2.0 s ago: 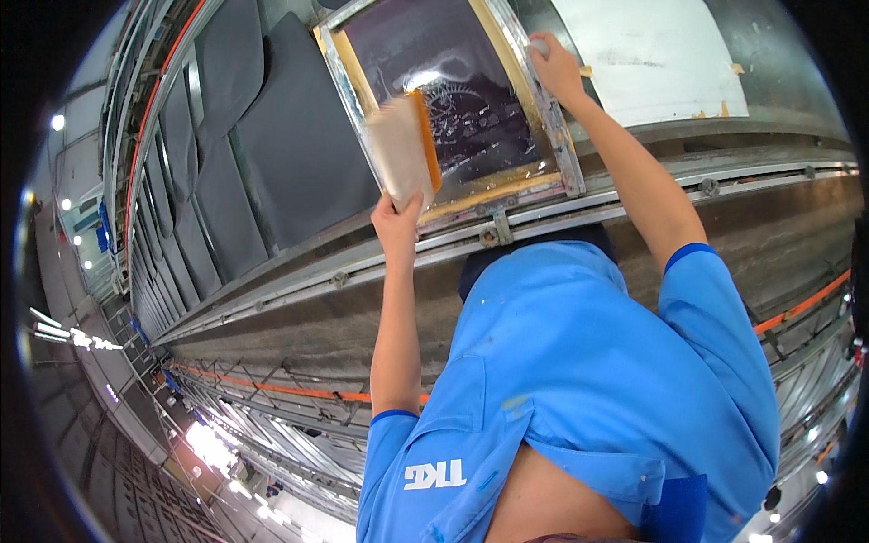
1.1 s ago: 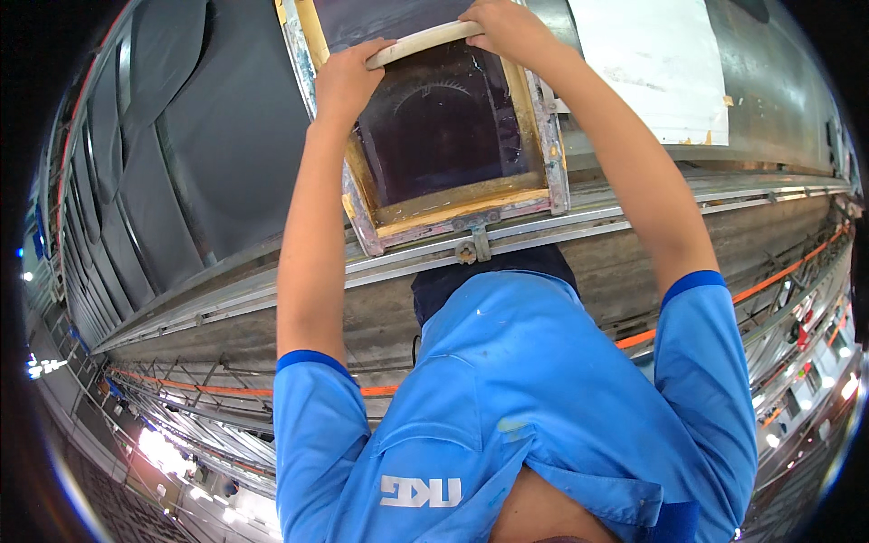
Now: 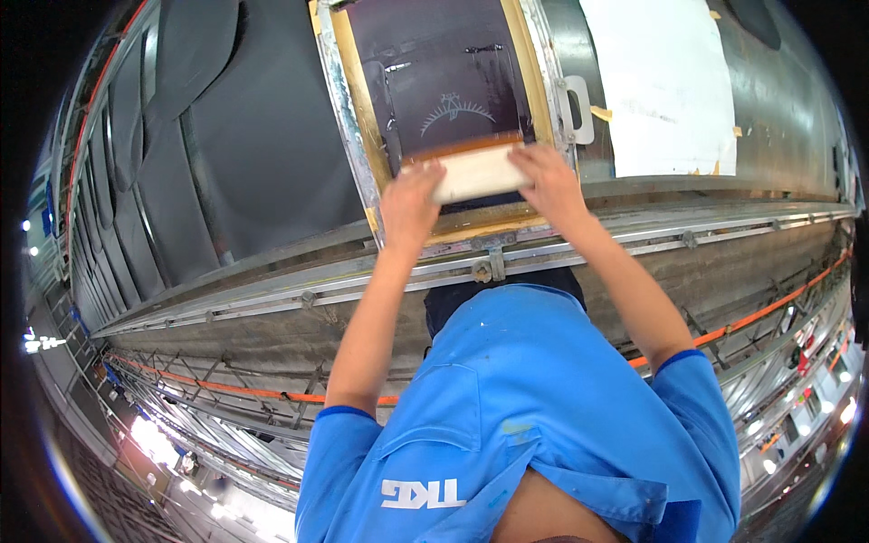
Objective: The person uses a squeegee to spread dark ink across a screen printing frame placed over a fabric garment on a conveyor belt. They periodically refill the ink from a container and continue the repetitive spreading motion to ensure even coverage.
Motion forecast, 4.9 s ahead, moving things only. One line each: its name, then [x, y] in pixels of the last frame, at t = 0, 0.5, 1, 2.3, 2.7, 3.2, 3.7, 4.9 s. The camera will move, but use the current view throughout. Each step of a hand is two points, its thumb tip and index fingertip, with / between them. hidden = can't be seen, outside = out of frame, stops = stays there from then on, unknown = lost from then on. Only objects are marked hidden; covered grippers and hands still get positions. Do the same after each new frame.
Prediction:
wooden squeegee with orange blade: [468, 171] [454, 51] [477, 189] [331, 221] [316, 233] [316, 211] [298, 147] [286, 134]
screen printing frame: [447, 102] [447, 102] [447, 102] [276, 163] [273, 167] stops
left hand: [426, 196]/[441, 169] [407, 72]/[415, 49] [432, 208]/[447, 184] [312, 252]/[311, 223] [298, 262]/[295, 236] [295, 237]/[298, 212] [269, 171]/[277, 149] [260, 157]/[266, 137]
right hand: [526, 183]/[513, 157] [502, 52]/[495, 32] [532, 191]/[528, 160] [401, 93]/[402, 88] [382, 99]/[385, 94] [387, 109]/[396, 95] [338, 144]/[321, 123] [324, 122]/[313, 108]

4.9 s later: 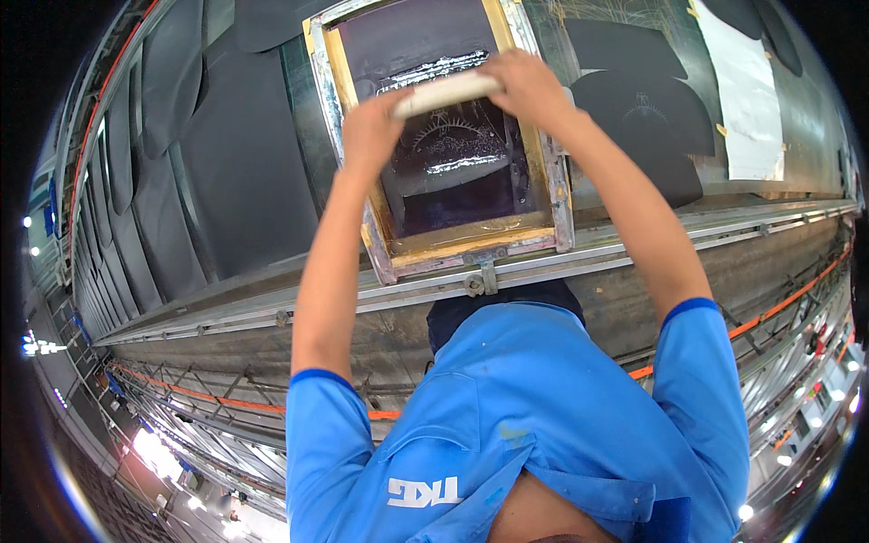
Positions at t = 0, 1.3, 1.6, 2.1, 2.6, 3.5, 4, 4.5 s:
wooden squeegee with orange blade: [443, 92] [424, 209] [318, 235] [276, 249] [275, 222] [252, 157] [270, 208] [278, 216]
screen printing frame: [439, 129] [369, 134] [265, 184] [242, 201] [252, 198] [248, 194] [249, 187] [252, 196]
left hand: [399, 115]/[410, 92] [396, 235]/[398, 210] [314, 262]/[304, 236] [272, 267]/[268, 244] [265, 237]/[270, 218] [240, 174]/[245, 157] [258, 219]/[263, 202] [266, 225]/[271, 210]
right hand: [494, 90]/[483, 71] [522, 63]/[519, 60] [372, 104]/[376, 97] [325, 136]/[332, 127] [334, 138]/[341, 132] stops

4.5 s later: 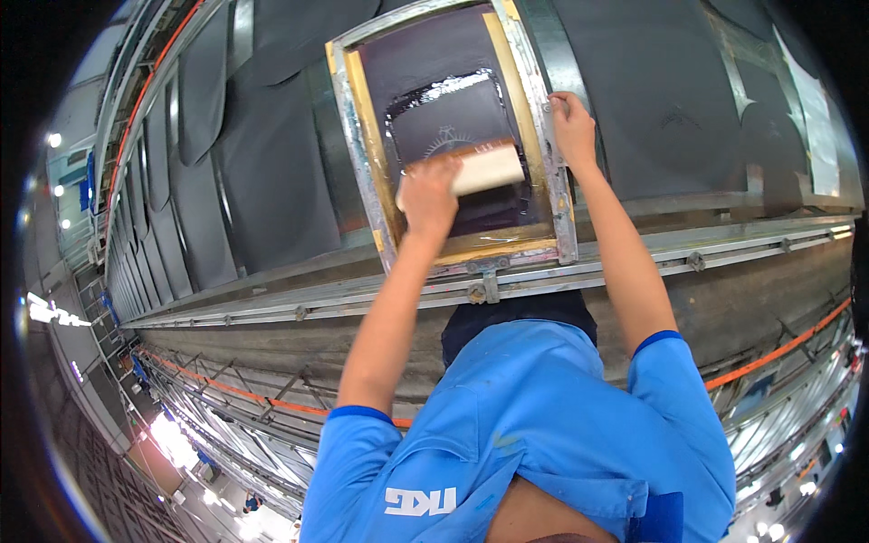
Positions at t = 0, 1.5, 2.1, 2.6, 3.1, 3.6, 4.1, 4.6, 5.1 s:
wooden squeegee with orange blade: [464, 171] [310, 276] [291, 195] [279, 167] [287, 193] [305, 228] [260, 265] [234, 272] [229, 259]
screen printing frame: [451, 136] [294, 193] [294, 195] [291, 198] [295, 186] [299, 191] [238, 214] [221, 231] [224, 235]
left hand: [443, 181]/[457, 163] [302, 294]/[305, 272] [278, 206]/[284, 192] [268, 181]/[275, 165] [276, 205]/[283, 189] [297, 240]/[301, 222] [260, 280]/[253, 260] [234, 285]/[231, 269] [225, 268]/[226, 257]
right hand: [555, 100]/[554, 96] [349, 154]/[357, 148] [349, 158]/[356, 153] [346, 157]/[354, 151] [354, 153]/[362, 149] [356, 149]/[365, 144] [256, 177]/[263, 167] [243, 207]/[249, 202] [246, 210]/[253, 203]

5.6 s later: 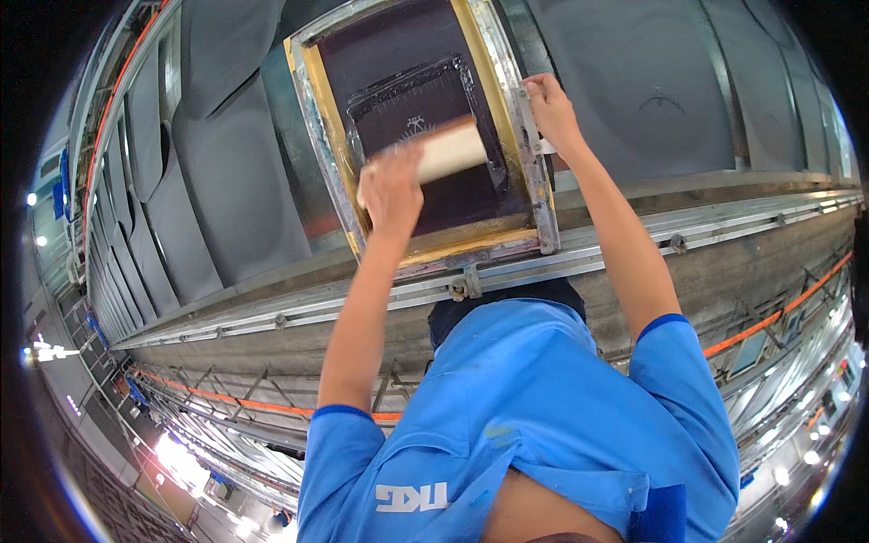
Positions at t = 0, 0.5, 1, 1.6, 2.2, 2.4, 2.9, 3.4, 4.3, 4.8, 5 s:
wooden squeegee with orange blade: [425, 159] [408, 97] [400, 83] [446, 202] [304, 254] [286, 261] [286, 266] [258, 206] [276, 243] [267, 207] [287, 249]
screen printing frame: [421, 133] [417, 129] [417, 122] [424, 118] [275, 182] [257, 196] [263, 199] [262, 200] [276, 189] [278, 191] [279, 184]
left hand: [405, 178]/[420, 150] [384, 114]/[398, 94] [375, 96]/[388, 78] [431, 221]/[446, 192] [304, 272]/[302, 248] [283, 276]/[280, 256] [281, 281]/[282, 263] [250, 219]/[255, 203] [271, 250]/[274, 234] [260, 220]/[264, 201] [283, 259]/[285, 242]
right hand: [531, 86]/[528, 85] [529, 83]/[527, 82] [529, 83]/[527, 81] [537, 67]/[535, 62] [337, 123]/[342, 113] [313, 149]/[318, 140] [317, 153]/[321, 146] [315, 155]/[322, 148] [328, 143]/[334, 138] [328, 142]/[334, 137] [330, 135]/[336, 128]

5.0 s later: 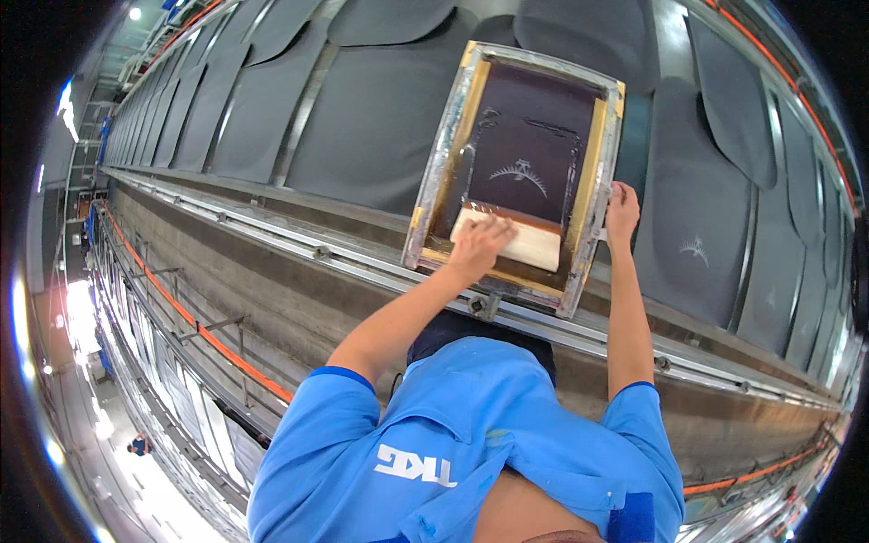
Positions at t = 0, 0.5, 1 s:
wooden squeegee with orange blade: [508, 236] [411, 213] [362, 227]
screen printing frame: [520, 174] [426, 138] [392, 146]
left hand: [491, 241]/[514, 229] [398, 222]/[411, 201] [349, 236]/[362, 219]
right hand: [617, 186]/[615, 184] [530, 131]/[532, 128] [476, 145]/[481, 145]

